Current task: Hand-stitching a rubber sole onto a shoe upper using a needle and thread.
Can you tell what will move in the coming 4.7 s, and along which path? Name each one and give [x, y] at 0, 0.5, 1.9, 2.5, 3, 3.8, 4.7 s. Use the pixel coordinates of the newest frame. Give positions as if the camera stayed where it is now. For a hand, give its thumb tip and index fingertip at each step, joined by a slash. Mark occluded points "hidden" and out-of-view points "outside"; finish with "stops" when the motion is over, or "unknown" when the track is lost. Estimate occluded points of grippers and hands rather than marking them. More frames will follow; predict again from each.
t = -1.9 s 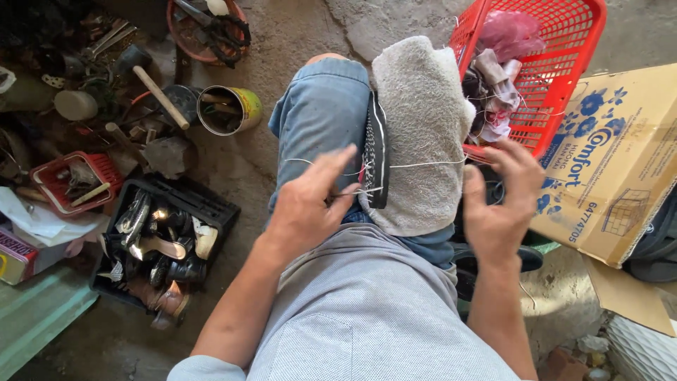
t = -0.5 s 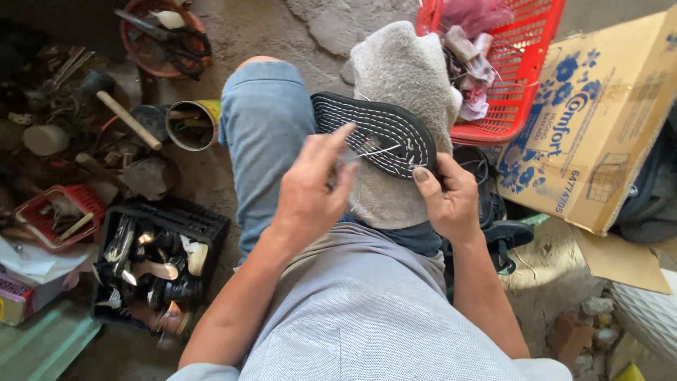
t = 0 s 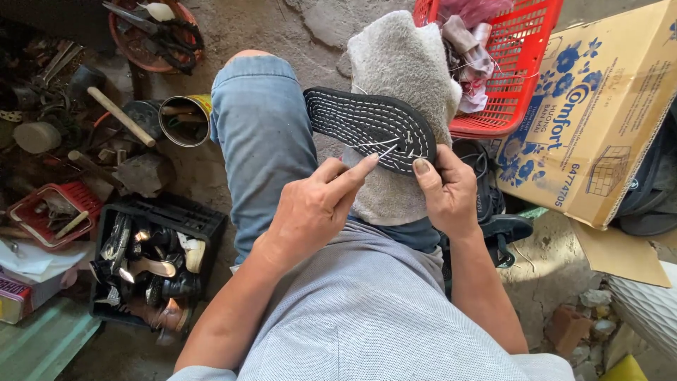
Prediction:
black rubber sole with white stitching: [372, 127] [372, 127] [336, 150] [341, 150] [342, 153] [329, 155] [361, 139]
stitching awl needle: [360, 161] [381, 156] [321, 162] [325, 159] [309, 169] [284, 184] [348, 180]
white thread: [368, 145] [368, 145] [421, 116] [420, 145] [426, 149] [357, 183] [358, 158]
left hand: [357, 181]/[377, 161] [358, 181]/[383, 157] [302, 174]/[322, 166] [305, 171]/[327, 165] [331, 181]/[319, 170] [289, 190]/[281, 204] [349, 161]/[343, 162]
right hand: [420, 162]/[413, 165] [420, 164]/[415, 167] [362, 173]/[362, 169] [366, 168]/[352, 157] [375, 177]/[362, 156] [408, 222]/[399, 221] [396, 180]/[397, 181]

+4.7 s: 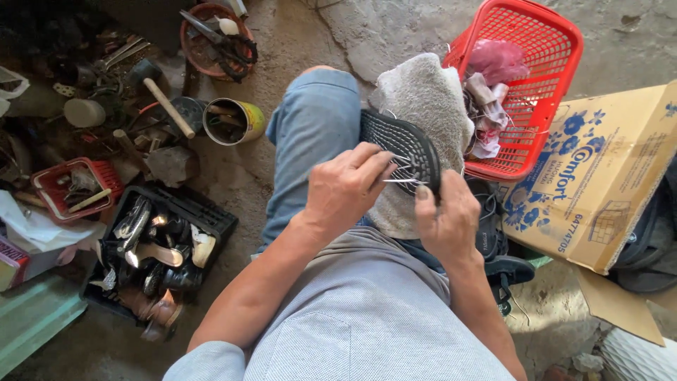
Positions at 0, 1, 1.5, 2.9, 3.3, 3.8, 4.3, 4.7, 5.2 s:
black rubber sole with white stitching: [404, 148] [419, 159] [418, 162] [421, 158] [449, 184] [454, 175] [450, 174] [447, 174] [435, 178]
stitching awl needle: [389, 181] [362, 175] [407, 198] [405, 172] [393, 183] [377, 169] [448, 164] [446, 159] [426, 153]
white thread: [400, 164] [423, 167] [442, 173] [437, 165] [454, 189] [449, 131] stops
left hand: [393, 164]/[387, 164] [351, 184]/[354, 171] [418, 188]/[419, 183] [417, 172]/[412, 177] [420, 190]/[419, 152] [389, 175]/[395, 155] [416, 184]/[445, 167] [412, 178]/[444, 163] [400, 163]/[426, 152]
right hand: [429, 190]/[427, 193] [463, 176]/[448, 188] [457, 196]/[456, 183] [457, 181]/[446, 170] [515, 183]/[479, 177] [469, 165]/[467, 159] [439, 173]/[457, 158] [440, 179]/[459, 168] [424, 176]/[449, 182]

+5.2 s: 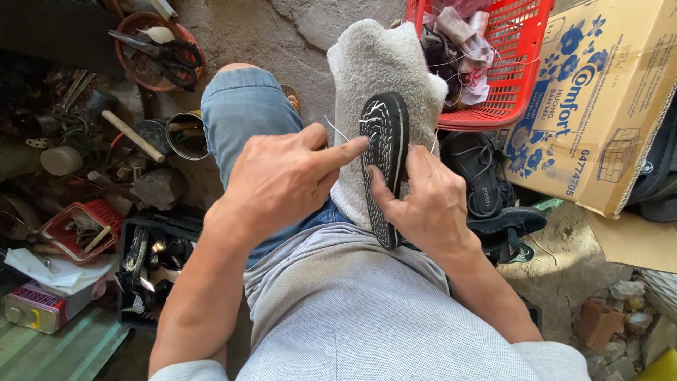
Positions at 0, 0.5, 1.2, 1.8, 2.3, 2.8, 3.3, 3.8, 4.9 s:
black rubber sole with white stitching: [385, 167] [348, 171] [353, 201] [334, 193] [328, 186] [327, 176] [331, 169] [340, 188] [349, 187]
stitching awl needle: [366, 144] [325, 135] hidden hidden hidden [238, 174] [241, 183] hidden [306, 179]
white thread: [336, 129] [336, 129] [474, 129] [436, 136] [411, 120] [276, 154] [290, 143] [318, 169] [317, 165]
left hand: [339, 161]/[366, 142] [318, 138]/[336, 133] [320, 166]/[330, 168] [298, 156]/[309, 158] [297, 155]/[299, 147] [275, 178]/[232, 189] [267, 163]/[265, 167] [312, 193]/[312, 188] [309, 195]/[312, 190]
right hand: [373, 167]/[402, 168] [378, 160]/[383, 141] [375, 161]/[379, 151] [364, 162]/[353, 156] [348, 149]/[317, 111] [342, 146]/[319, 112] [329, 171]/[340, 104] [343, 183]/[349, 125] [356, 176]/[355, 127]

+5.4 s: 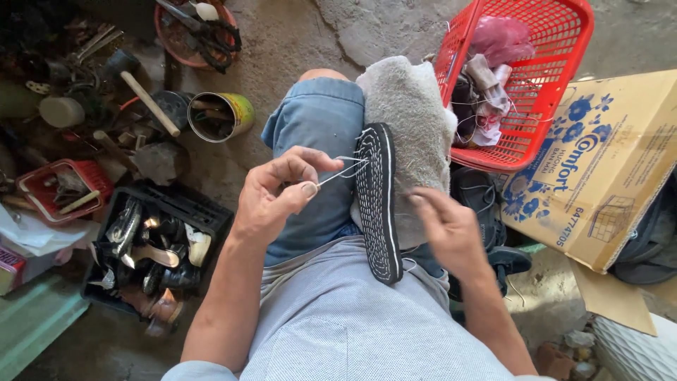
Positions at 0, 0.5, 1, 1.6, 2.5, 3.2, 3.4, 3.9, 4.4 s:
black rubber sole with white stitching: [379, 203] [382, 201] [381, 199] [397, 195] [464, 170] [466, 191] [438, 206] [380, 219] [382, 212]
stitching awl needle: [288, 188] [342, 192] [358, 180] [367, 187] [393, 167] [407, 166] [398, 167] hidden hidden
white thread: [341, 173] [417, 188] [365, 163] [376, 164] [395, 147] [395, 147] [395, 147] [459, 193] [430, 150]
left hand: [314, 184]/[317, 190] [365, 179]/[356, 141] [357, 172]/[367, 171] [372, 176]/[373, 171] [379, 194]/[397, 165] [377, 187]/[407, 167] [370, 183]/[404, 165] [353, 171]/[369, 173] [355, 171]/[367, 167]
right hand: [416, 200]/[405, 188] [494, 190]/[463, 203] [403, 211]/[395, 198] [414, 272]/[413, 240] [462, 182]/[473, 170] [444, 193]/[454, 182] [419, 209]/[436, 187] [396, 225]/[400, 191] [454, 166]/[463, 168]

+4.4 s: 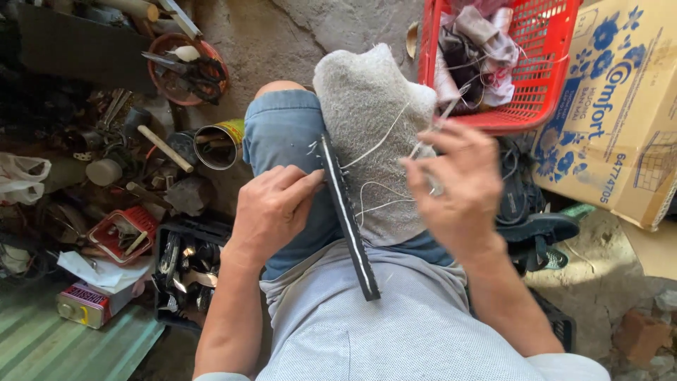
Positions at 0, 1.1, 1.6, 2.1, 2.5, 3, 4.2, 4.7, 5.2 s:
black rubber sole with white stitching: [348, 216] [352, 212] [352, 211] [356, 203] [357, 199] [353, 203] [358, 214] [357, 213] [359, 209]
stitching awl needle: hidden hidden hidden [275, 203] [288, 203] [332, 212] [279, 209] [334, 216] [341, 217]
white thread: [381, 143] [412, 160] [420, 164] [304, 187] [319, 172] [329, 182] [388, 175] [396, 206] [415, 208]
left hand: [312, 181]/[322, 175] [309, 176]/[323, 174] [330, 190]/[319, 178] [301, 209]/[261, 222] [312, 190]/[310, 185] [334, 200]/[322, 210] [279, 202]/[276, 190] [328, 202]/[334, 189] [330, 205]/[337, 187]
right hand: [408, 155]/[419, 154] [361, 175]/[347, 166] [363, 184]/[348, 181] [370, 182]/[356, 167] [370, 248]/[374, 174] [366, 229]/[365, 179] [462, 173]/[448, 170] [389, 299]/[386, 193] [383, 311]/[381, 226]

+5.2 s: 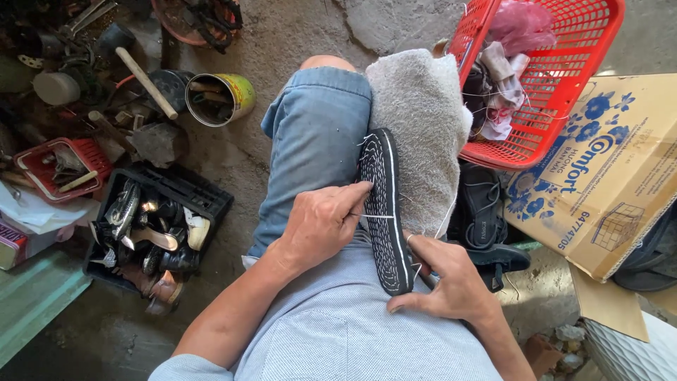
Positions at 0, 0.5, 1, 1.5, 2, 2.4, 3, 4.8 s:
black rubber sole with white stitching: [385, 212] [465, 195] [465, 172] [466, 177] [444, 205] [393, 215] [380, 217] [401, 153]
stitching awl needle: [366, 216] [398, 211] [392, 173] [412, 180] [407, 177] hidden hidden hidden
white thread: [442, 224] [415, 175] [411, 164] [407, 167] [511, 246] [458, 208] [409, 186] [443, 189]
left hand: [356, 201]/[369, 185] [399, 195]/[417, 182] [367, 202]/[387, 181] [386, 203]/[406, 188] [375, 193]/[409, 177] [351, 182]/[381, 180] [338, 180]/[368, 181] unknown
right hand: [389, 315]/[400, 232] [455, 241]/[452, 214] [475, 191]/[502, 169] [474, 193]/[493, 179] [432, 220]/[458, 193] [389, 241]/[406, 204] [412, 193]/[422, 178] [389, 205]/[397, 173]

